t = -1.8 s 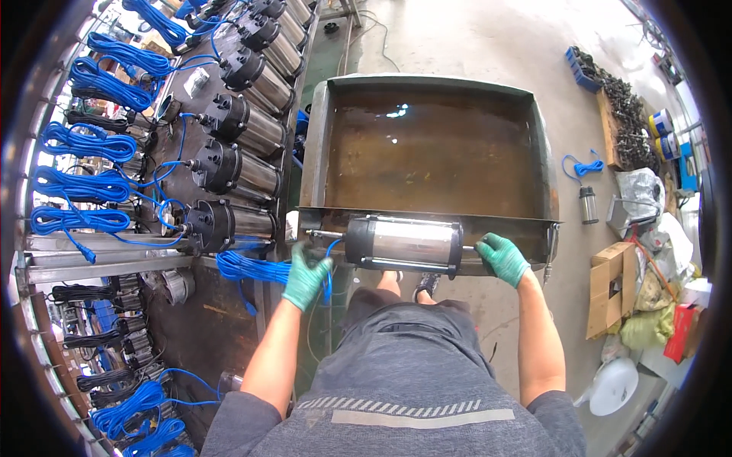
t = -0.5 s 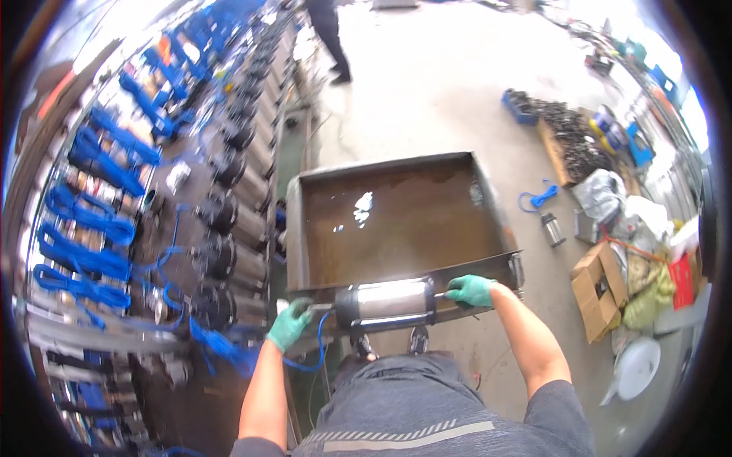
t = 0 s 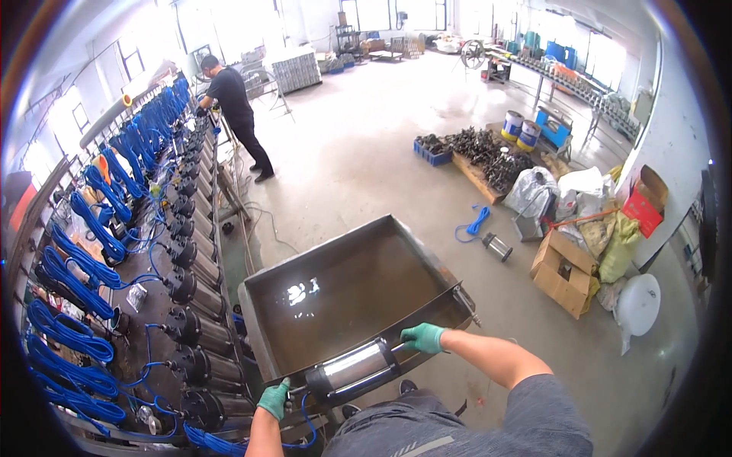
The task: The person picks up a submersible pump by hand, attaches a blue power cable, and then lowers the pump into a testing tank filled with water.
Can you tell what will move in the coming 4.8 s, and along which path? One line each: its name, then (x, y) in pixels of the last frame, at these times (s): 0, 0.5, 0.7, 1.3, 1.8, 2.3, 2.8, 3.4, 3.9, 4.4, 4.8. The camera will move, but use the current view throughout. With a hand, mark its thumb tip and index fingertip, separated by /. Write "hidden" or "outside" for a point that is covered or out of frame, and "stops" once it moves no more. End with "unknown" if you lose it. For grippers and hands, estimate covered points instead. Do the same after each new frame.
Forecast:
metal tube fitting with air valve: (399, 347) (398, 347) (400, 347) (403, 347) (410, 344) (417, 343) (416, 343) (415, 343) (415, 343) (403, 347) (398, 347)
metal tube plug fitting: (296, 391) (298, 391) (299, 390) (301, 391) (303, 391) (305, 393) (305, 393) (304, 393) (279, 391) stops
left hand: (286, 378)/(294, 391) (293, 391)/(291, 389) (292, 381)/(296, 390) (303, 401)/(296, 387) (300, 400)/(295, 388) (310, 404)/(298, 388) (297, 388)/(294, 385) (311, 403)/(297, 386) (279, 392)/(275, 389) (319, 400)/(308, 394) (322, 400)/(297, 391)
right hand: (403, 346)/(405, 341) (399, 337)/(409, 350) (403, 345)/(407, 349) (413, 353)/(415, 344) (420, 341)/(421, 339) (421, 343)/(426, 337) (421, 342)/(426, 337) (422, 341)/(425, 337) (420, 344)/(423, 337) (406, 334)/(410, 343) (405, 347)/(393, 341)

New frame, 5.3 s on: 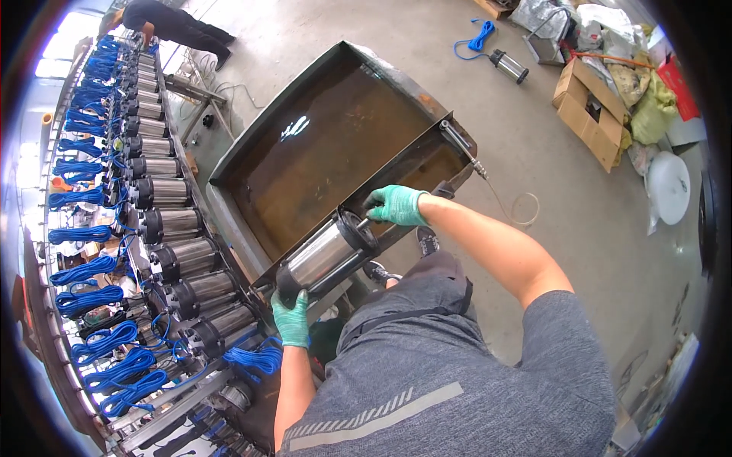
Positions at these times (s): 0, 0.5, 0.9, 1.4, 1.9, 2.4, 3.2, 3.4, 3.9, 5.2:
steel submersible pump with black caps: (326, 256) (326, 254) (327, 253) (327, 254) (312, 266) (335, 248) (327, 266) (320, 321) (305, 411) (313, 412)
coiled blue power cable: (254, 359) (254, 359) (254, 359) (254, 359) (254, 359) (261, 350) outside outside outside outside
metal tube fitting with air valve: (366, 222) (370, 218) (385, 207) (458, 142) hidden hidden hidden hidden hidden hidden
left hand: (303, 291)/(283, 285) (303, 290)/(283, 285) (304, 290)/(284, 285) (310, 290)/(284, 284) (273, 327)/(268, 327) (269, 339)/(273, 345) outside outside outside outside
right hand: (370, 215)/(368, 206) (379, 219)/(366, 210) (402, 210)/(397, 201) (459, 154)/(469, 150) (371, 209)/(384, 202) (380, 191)/(385, 192) (364, 200)/(372, 203) (355, 260)/(362, 258) (322, 372)/(335, 377) (348, 260)/(360, 258)

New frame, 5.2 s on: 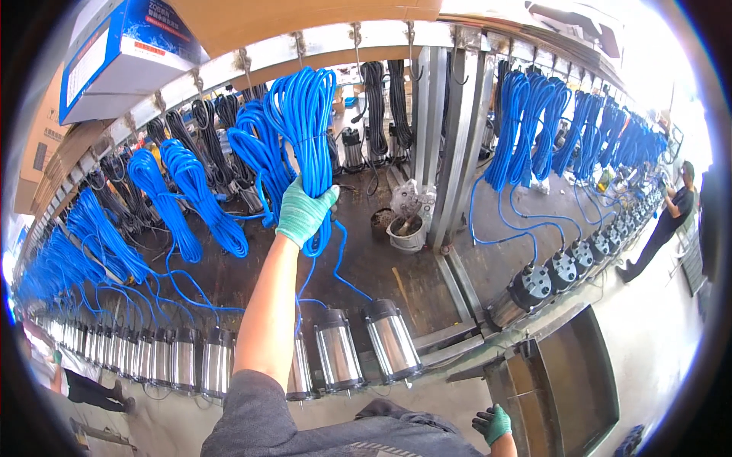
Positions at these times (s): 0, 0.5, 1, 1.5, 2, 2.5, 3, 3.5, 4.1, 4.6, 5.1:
steel submersible pump with black caps: (520, 295) (520, 295) (520, 295) (520, 295) (520, 295) (521, 295) (557, 359) (526, 418) (514, 437) stops
coiled blue power cable: (307, 149) (306, 160) (316, 160) (328, 160) stops
coiled blue power cable: (507, 128) (507, 128) (507, 128) (507, 128) (507, 128) (507, 128) (507, 128) (507, 128) (507, 128) (500, 123) (533, 132)
left hand: (335, 190)/(329, 186) (332, 190)/(327, 190) (323, 169)/(304, 159) (426, 274)/(427, 272) (513, 226)/(507, 235) (530, 250)/(517, 274) (580, 310)/(553, 342) (555, 367)/(542, 383) (530, 334)/(521, 342) (499, 169)/(482, 146) (519, 168)/(511, 158)
right hand: (498, 405)/(488, 410) (497, 411)/(490, 415) outside outside outside outside (527, 396)/(510, 397) (546, 443)/(539, 444) (550, 449)/(540, 450) stops

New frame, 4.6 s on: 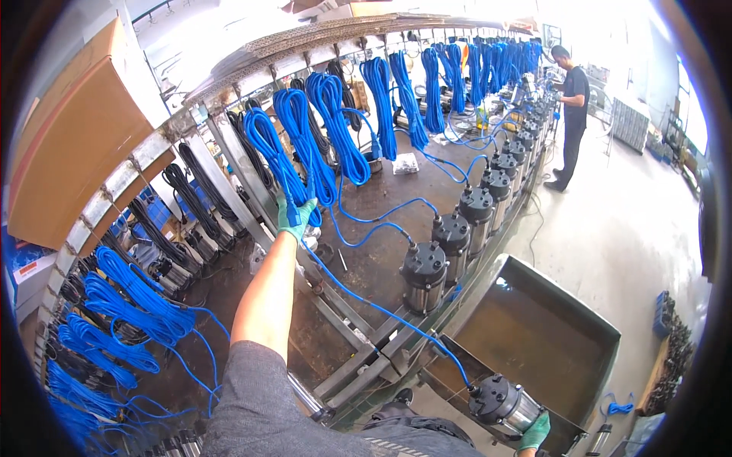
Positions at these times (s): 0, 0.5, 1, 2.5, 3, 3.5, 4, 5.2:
steel submersible pump with black caps: (506, 409) (506, 411) (507, 416) (491, 416) (492, 409) (482, 402) (481, 395) (468, 381)
coiled blue power cable: (278, 163) (278, 169) (269, 182) (368, 295) stops
metal tube fitting with air valve: hidden hidden hidden hidden hidden hidden (565, 446) (526, 416)
left hand: (317, 198)/(292, 185) (304, 202)/(295, 196) (302, 236)/(288, 221) (441, 405)/(436, 401) (457, 366)/(456, 375) (446, 373)/(443, 369) (467, 396)/(458, 367) (451, 377)/(445, 356)
right hand: (547, 411)/(539, 409) (544, 413)/(540, 409) (548, 417)/(539, 414) (541, 418)/(535, 419) (539, 415)/(536, 420) (529, 413)/(530, 417) outside (527, 422)/(531, 418)

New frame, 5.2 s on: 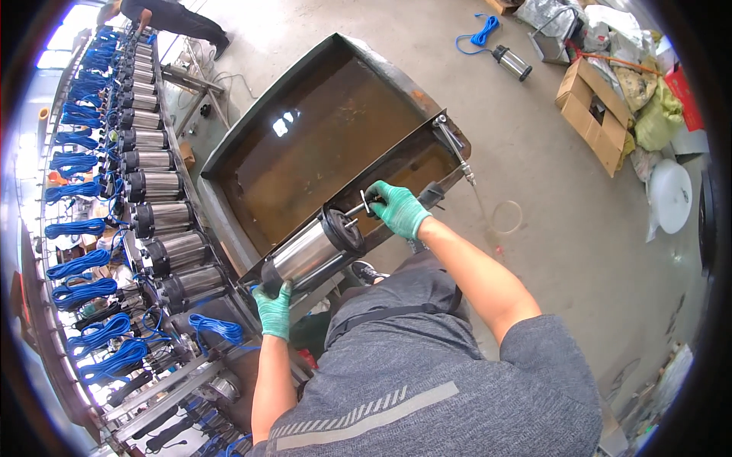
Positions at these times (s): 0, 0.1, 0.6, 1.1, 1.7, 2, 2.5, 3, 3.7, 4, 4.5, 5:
right hand: (373, 205)/(370, 197) (370, 205)/(367, 198) (368, 200)/(367, 198) (366, 187)/(376, 203) (369, 191)/(379, 207) (366, 186)/(381, 209) (364, 190)/(383, 207) (364, 187)/(384, 208) (367, 193)/(377, 191) (359, 197)/(368, 201) (362, 199)/(362, 191) (379, 210)/(364, 195)

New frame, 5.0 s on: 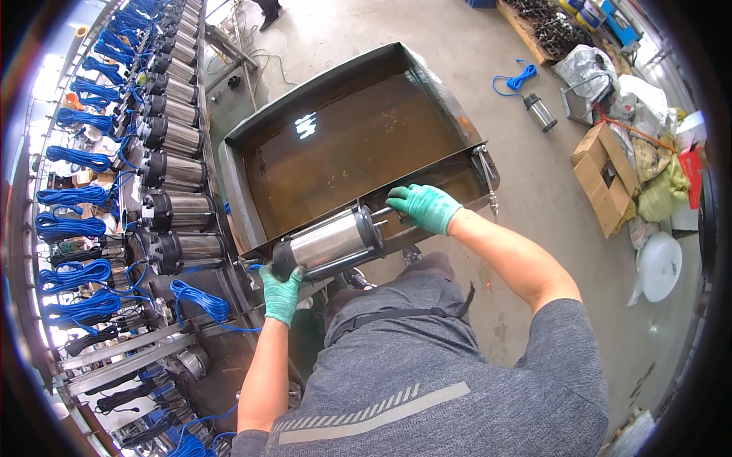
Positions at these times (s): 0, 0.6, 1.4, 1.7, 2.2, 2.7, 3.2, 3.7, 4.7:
steel submersible pump with black caps: (327, 243) (326, 243) (327, 243) (329, 239) (331, 242) (329, 243) (329, 245) (331, 244) (342, 244)
air inflator gun with hose: (486, 169) (486, 169) (486, 169) (486, 169) (488, 165) (449, 215) (422, 214) (424, 215) (490, 172)
left hand: (305, 268)/(277, 262) (302, 267)/(277, 262) (303, 270)/(276, 263) (304, 269)/(277, 262) (306, 267)/(279, 260) (307, 269)/(278, 263) (308, 269)/(281, 266) (306, 269)/(281, 265) (317, 265)/(294, 259)
right hand: (402, 218)/(392, 201) (402, 221)/(388, 191) (381, 199)/(394, 202) (381, 198)/(396, 209) (479, 168)/(494, 170) (431, 186)/(429, 191) (413, 191)/(408, 197) (414, 190)/(410, 197) (482, 145)/(494, 135)

